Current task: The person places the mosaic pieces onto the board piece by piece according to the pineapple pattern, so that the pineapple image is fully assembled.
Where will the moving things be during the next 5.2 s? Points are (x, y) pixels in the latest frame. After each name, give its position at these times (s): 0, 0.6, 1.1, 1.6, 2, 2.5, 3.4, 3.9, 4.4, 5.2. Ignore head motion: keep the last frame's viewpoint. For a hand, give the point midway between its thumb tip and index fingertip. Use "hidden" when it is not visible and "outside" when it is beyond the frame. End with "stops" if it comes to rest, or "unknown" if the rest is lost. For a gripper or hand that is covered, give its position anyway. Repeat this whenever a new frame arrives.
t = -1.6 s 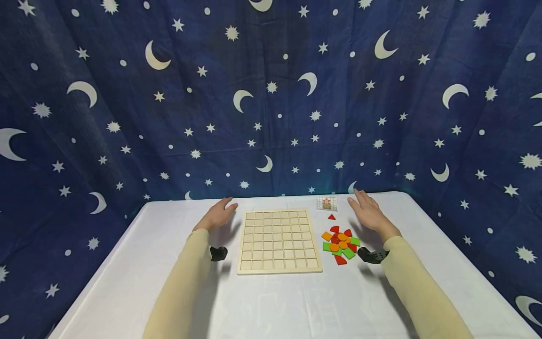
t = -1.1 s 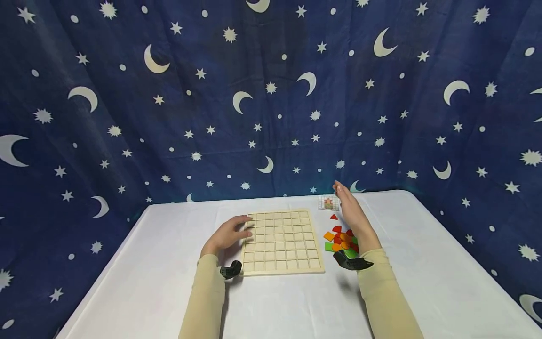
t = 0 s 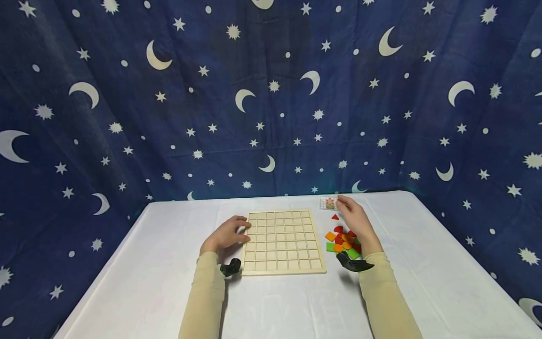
red triangle tile: (335, 218) (334, 217) (334, 217) (334, 218) (332, 218) (296, 218) (278, 223) stops
right hand: (341, 199) (340, 213) (337, 219) (336, 220) (333, 219) (297, 222) (281, 224) (282, 221) (321, 211) (346, 229)

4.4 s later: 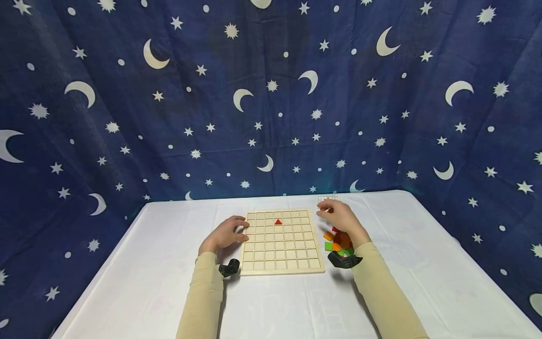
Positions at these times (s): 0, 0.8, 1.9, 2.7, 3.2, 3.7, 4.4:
orange square tile: (329, 235) (329, 235) (325, 231) (312, 221) (284, 228) (277, 229) (278, 228)
right hand: (320, 211) (344, 229) (327, 234) (313, 222) (285, 229) (280, 231) (295, 221)

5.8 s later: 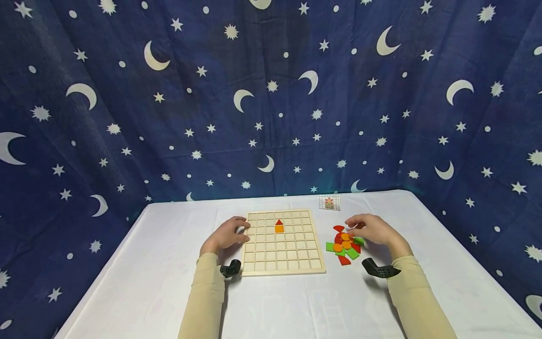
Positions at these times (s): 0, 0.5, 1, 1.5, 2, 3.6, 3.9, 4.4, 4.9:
red quarter-circle tile: (339, 228) (339, 228) (339, 228) (338, 228) (333, 228) (312, 223) (296, 227) (290, 227) (288, 227)
right hand: (350, 231) (347, 240) (347, 240) (345, 232) (339, 230) (313, 228) (297, 230) (290, 232) (288, 231)

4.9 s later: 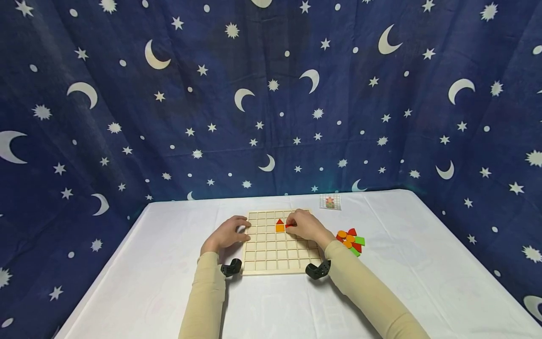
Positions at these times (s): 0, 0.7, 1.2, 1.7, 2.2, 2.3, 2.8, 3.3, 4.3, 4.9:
red quarter-circle tile: (352, 232) (352, 232) (352, 232) (352, 232) (347, 226) (345, 226) (342, 226) (322, 218) (271, 228) (271, 226)
right hand: (289, 230) (289, 228) (325, 224) (356, 232) (351, 231) (349, 230) (344, 231) (324, 221) (272, 230) (272, 229)

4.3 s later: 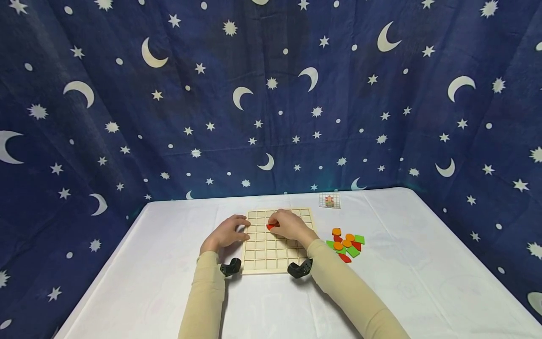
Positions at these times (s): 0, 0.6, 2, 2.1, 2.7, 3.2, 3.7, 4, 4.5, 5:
orange round tile: (336, 231) (336, 231) (336, 231) (336, 231) (336, 231) (337, 231) (336, 231) (327, 226) (286, 232) (280, 234)
right hand: (271, 229) (271, 229) (352, 237) (353, 239) (351, 240) (340, 233) (339, 234) (327, 229) (287, 234) (282, 236)

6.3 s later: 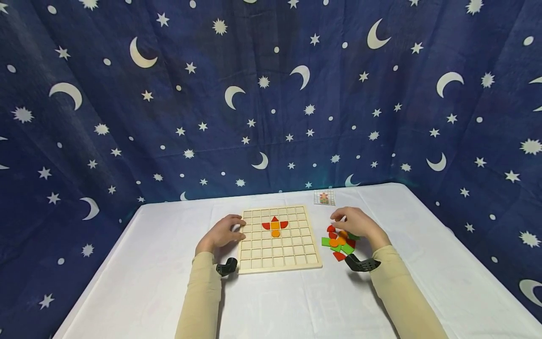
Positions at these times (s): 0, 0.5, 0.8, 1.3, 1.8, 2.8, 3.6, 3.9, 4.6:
small red tile: (330, 229) (331, 228) (331, 225) (330, 224) (330, 224) (295, 229) (285, 232) stops
right hand: (334, 224) (335, 230) (335, 229) (334, 229) (333, 228) (297, 231) (286, 235) stops

